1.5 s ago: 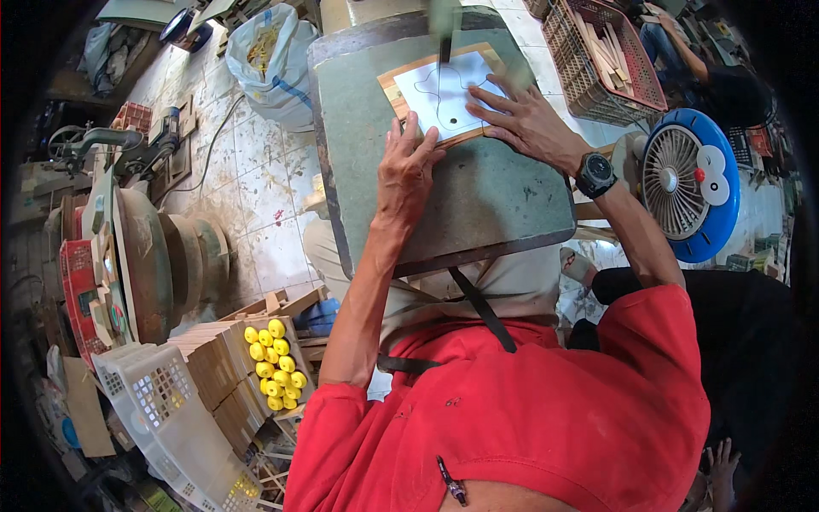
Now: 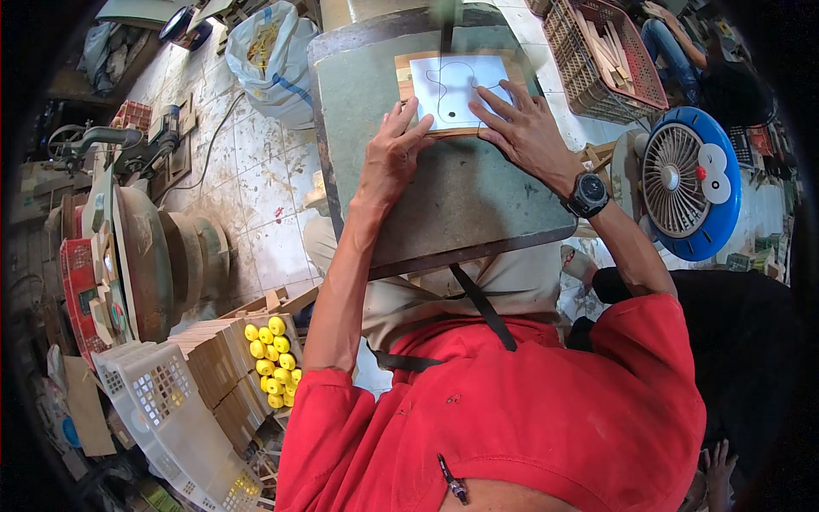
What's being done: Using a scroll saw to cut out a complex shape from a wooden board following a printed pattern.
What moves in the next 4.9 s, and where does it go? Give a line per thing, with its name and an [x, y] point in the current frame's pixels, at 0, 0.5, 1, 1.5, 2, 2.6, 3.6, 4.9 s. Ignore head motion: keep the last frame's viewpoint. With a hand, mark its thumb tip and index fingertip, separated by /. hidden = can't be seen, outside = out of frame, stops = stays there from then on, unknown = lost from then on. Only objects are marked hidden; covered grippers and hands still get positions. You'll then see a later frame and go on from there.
wooden board with white paper pattern: [459, 92] [468, 93] [475, 102] [468, 98] [470, 99] [472, 103] [479, 112] [479, 126]
left hand: [428, 142]/[434, 117] [416, 136]/[433, 113] [421, 136]/[436, 112] [427, 142]/[431, 115] [420, 139]/[431, 115] [416, 135]/[429, 111] [418, 127]/[428, 107] [455, 155]/[419, 97]
right hand: [482, 133]/[471, 103] [484, 142]/[474, 110] [496, 167]/[478, 122] [488, 151]/[473, 105] [485, 151]/[472, 109] [516, 181]/[481, 126] [505, 194]/[476, 144] [484, 201]/[459, 128]

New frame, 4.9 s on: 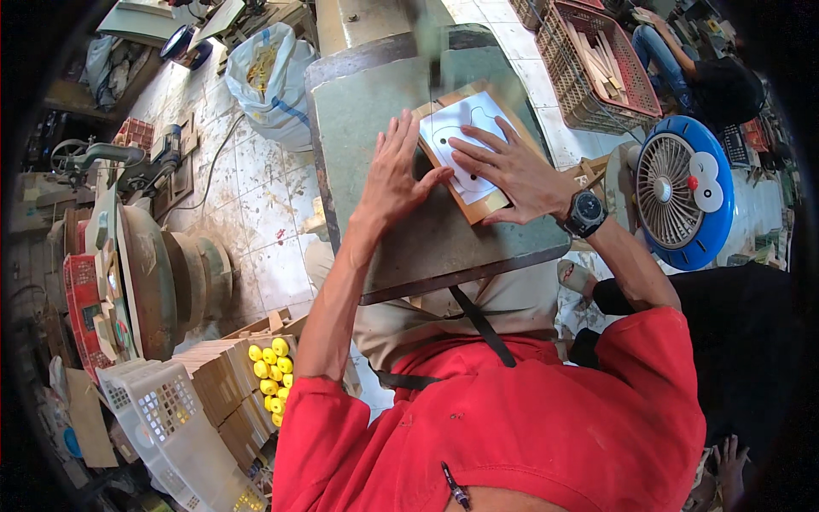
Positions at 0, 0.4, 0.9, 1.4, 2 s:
left hand: [452, 178]/[416, 122] [468, 230]/[431, 163] [461, 227]/[432, 158] [462, 226]/[432, 157] unknown
right hand: [481, 223]/[455, 152] [468, 222]/[454, 153] [463, 224]/[453, 156] unknown

